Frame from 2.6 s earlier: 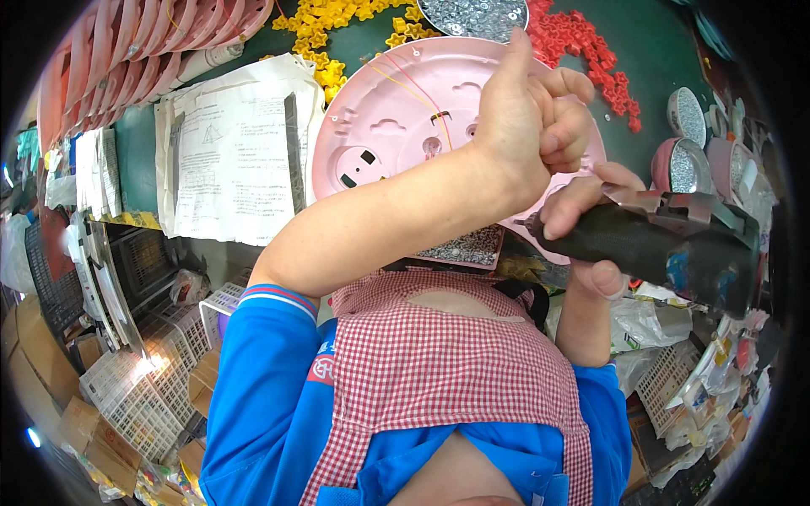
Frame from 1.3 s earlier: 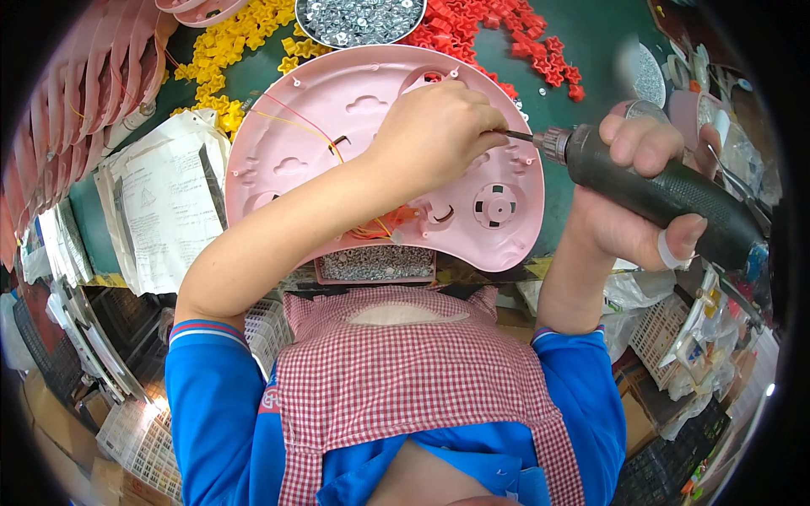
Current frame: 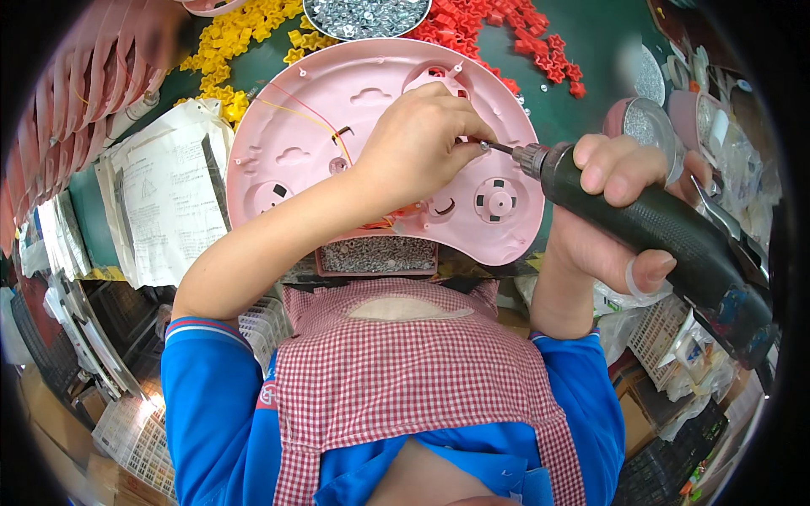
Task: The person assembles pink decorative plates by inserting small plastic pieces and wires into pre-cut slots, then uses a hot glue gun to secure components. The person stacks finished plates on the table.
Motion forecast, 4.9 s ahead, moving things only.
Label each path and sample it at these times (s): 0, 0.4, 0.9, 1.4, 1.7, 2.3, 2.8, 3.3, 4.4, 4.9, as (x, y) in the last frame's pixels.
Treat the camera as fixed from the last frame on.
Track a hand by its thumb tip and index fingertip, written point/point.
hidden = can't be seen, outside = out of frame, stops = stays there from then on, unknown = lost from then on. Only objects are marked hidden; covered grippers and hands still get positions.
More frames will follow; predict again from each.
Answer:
black electric screwdriver: (652, 228) (641, 212) (620, 198) (623, 226) (592, 249) (581, 230) (571, 167) (622, 193) (663, 159) (663, 159)
pink plastic plate: (380, 145) (380, 145) (380, 145) (380, 145) (380, 145) (380, 145) (380, 145) (378, 143) (383, 128) (391, 127)
red and yellow wires: (323, 126) (323, 126) (323, 126) (323, 126) (323, 126) (323, 126) (323, 126) (323, 126) (354, 202) (326, 173)
left hand: (472, 150)/(489, 140) (438, 90)/(450, 77) (378, 7)/(371, 7) (434, 159)/(433, 134) (426, 176)/(429, 161) (423, 176)/(426, 144) (405, 160)/(404, 150) (402, 166)/(433, 139) (323, 203)/(323, 194) (356, 198)/(359, 189)
right hand: (662, 323)/(699, 148) (648, 268)/(666, 117) (580, 221)/(599, 88) (636, 328)/(653, 100) (610, 366)/(643, 128) (604, 317)/(611, 101) (507, 181)/(527, 52) (589, 195)/(596, 69) (472, 211)/(470, 196) (342, 182)/(343, 159)

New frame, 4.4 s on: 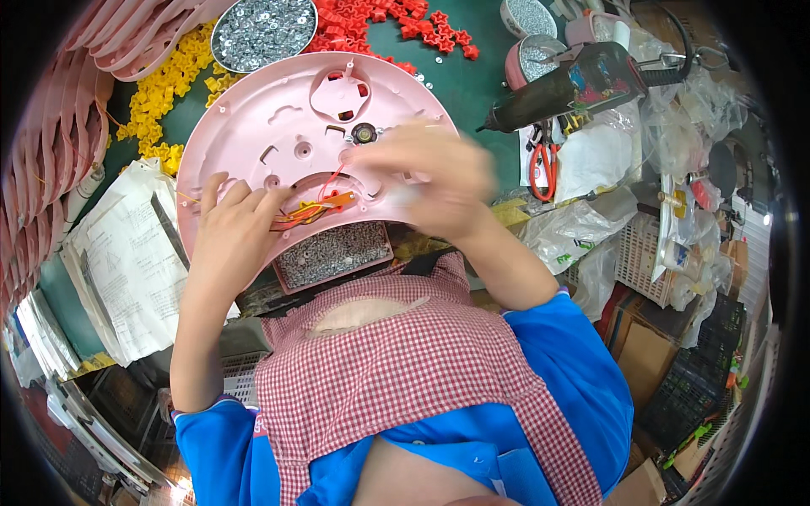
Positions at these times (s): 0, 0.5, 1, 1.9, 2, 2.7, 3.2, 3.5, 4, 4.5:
red and yellow wires: (297, 213) (262, 191) (271, 181) (271, 199) (275, 205) (287, 200) (286, 198) (290, 198) (292, 194) (320, 189)
left hand: (270, 220)/(267, 211) (297, 206)/(297, 196) (306, 170)/(318, 200) (290, 207)/(265, 173) (307, 221)/(259, 172) (327, 228)/(276, 172) (321, 226)/(277, 174) (322, 226)/(280, 176) (323, 227)/(282, 177) (348, 218)/(305, 158)
right hand: (393, 170)/(383, 154) (277, 187)/(273, 167) (319, 150)/(286, 147) (313, 171)/(289, 168) (313, 165)/(294, 167) (331, 134)/(299, 134) (335, 151)/(315, 144) (339, 151)/(317, 145) (340, 141)/(319, 141) (364, 137)/(342, 136)

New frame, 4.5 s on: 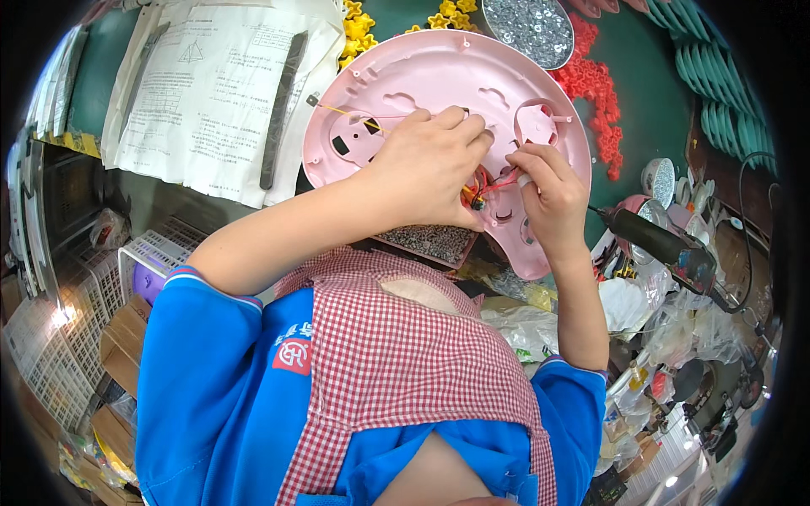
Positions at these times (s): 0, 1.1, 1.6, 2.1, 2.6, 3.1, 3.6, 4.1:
blue hot glue gun: hidden hidden hidden hidden hidden (723, 320) (699, 280) (714, 308)
pink plastic plate: (453, 126) (483, 137) (483, 137) (483, 137) hidden hidden hidden hidden
pink plastic plate: hidden hidden hidden hidden (586, 142) (357, 22) (243, 58) (249, 61)
red and yellow wires: (491, 183) (462, 155) (462, 155) hidden hidden hidden hidden hidden
left hand: (465, 214)/(475, 141) (403, 70)/(401, 7) unknown
right hand: (528, 170)/(519, 155) (579, 151)/(581, 139) unknown

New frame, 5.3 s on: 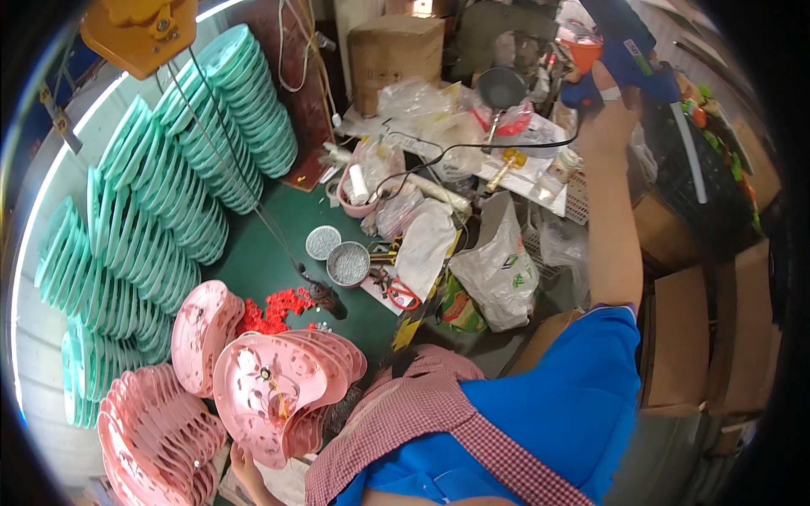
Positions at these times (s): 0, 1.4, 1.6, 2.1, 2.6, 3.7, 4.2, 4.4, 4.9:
blue hot glue gun: (626, 63) hidden (738, 223) (279, 356) (232, 388) (270, 361) (292, 342) (274, 338) (272, 380)
pink plastic plate: (262, 386) (257, 387) (257, 387) (257, 387) (257, 387) (252, 412) (241, 429) outside outside
left hand: (245, 447)/(234, 438) (429, 210)/(425, 208) (451, 236)/(451, 225) (254, 370)/(287, 362) (270, 414)/(263, 407) (256, 454)/(242, 447) (254, 478)/(244, 474) outside (259, 476)/(254, 471)

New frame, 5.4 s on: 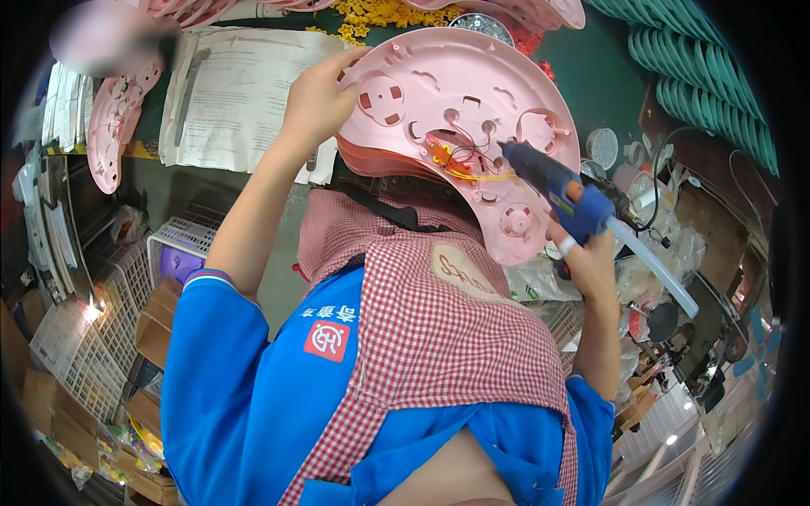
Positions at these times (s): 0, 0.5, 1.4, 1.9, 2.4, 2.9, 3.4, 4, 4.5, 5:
blue hot glue gun: (559, 192) (589, 202) (550, 191) (557, 184) (517, 152) (524, 191) (650, 207) (630, 184) (678, 226) (529, 173)
pink plastic plate: (466, 120) (236, 92) (161, 118) stops
pink plastic plate: hidden (458, 125) (456, 124) (249, 119) (233, 132) stops
pink plastic plate: hidden hidden hidden (438, 125) (438, 125) (453, 126) (582, 75) (592, 67) stops
pink plastic plate: outside outside outside outside outside outside outside outside (458, 92) (447, 110)
left hand: (360, 76)/(367, 48) (177, 188)/(174, 178) (374, 72)/(374, 56) (212, 209)/(209, 200) (297, 143)/(277, 120) (362, 96)/(362, 82) (533, 41)/(536, 25) outside (310, 122)/(314, 97) (327, 102)/(329, 80)
right hand: (547, 227)/(555, 201) (583, 244)/(580, 197) (537, 223)/(547, 196) (547, 216)/(546, 180) (508, 180)/(514, 155) (522, 219)/(525, 203) (638, 243)/(623, 201) (622, 216)/(612, 182) (663, 263)/(648, 210) (520, 210)/(522, 173)

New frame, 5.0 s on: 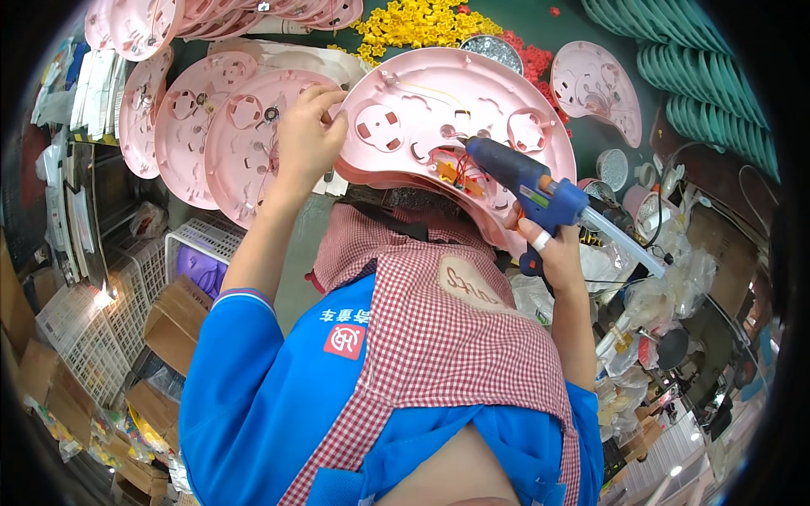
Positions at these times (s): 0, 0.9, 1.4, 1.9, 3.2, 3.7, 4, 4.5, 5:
blue hot glue gun: (532, 187) (542, 225) (544, 176) (529, 169) (496, 172) (509, 203) (564, 196) (537, 189) (501, 194)
pink plastic plate: (456, 126) (472, 124) (425, 13) (407, 6) stops
pink plastic plate: hidden hidden (449, 124) (451, 123) (550, 37) stops
pink plastic plate: hidden hidden hidden hidden (441, 127) (449, 136) (279, 117) (136, 113) (141, 100)
left hand: (344, 115)/(347, 96) (355, 106)/(363, 82) (373, 23)/(368, 10) (364, 89)/(366, 75) (352, 115)/(354, 97) (358, 117)/(360, 99) (190, 167)/(187, 155) (155, 158)/(142, 170) (343, 153)/(354, 136)
right hand: (521, 222)/(525, 188) (537, 259)/(549, 244) (538, 209)/(537, 181) (522, 198)/(532, 168) (491, 196)/(498, 170) (506, 228)/(517, 214) (567, 224)/(545, 206) (529, 211)/(540, 190) (489, 217)/(489, 206)

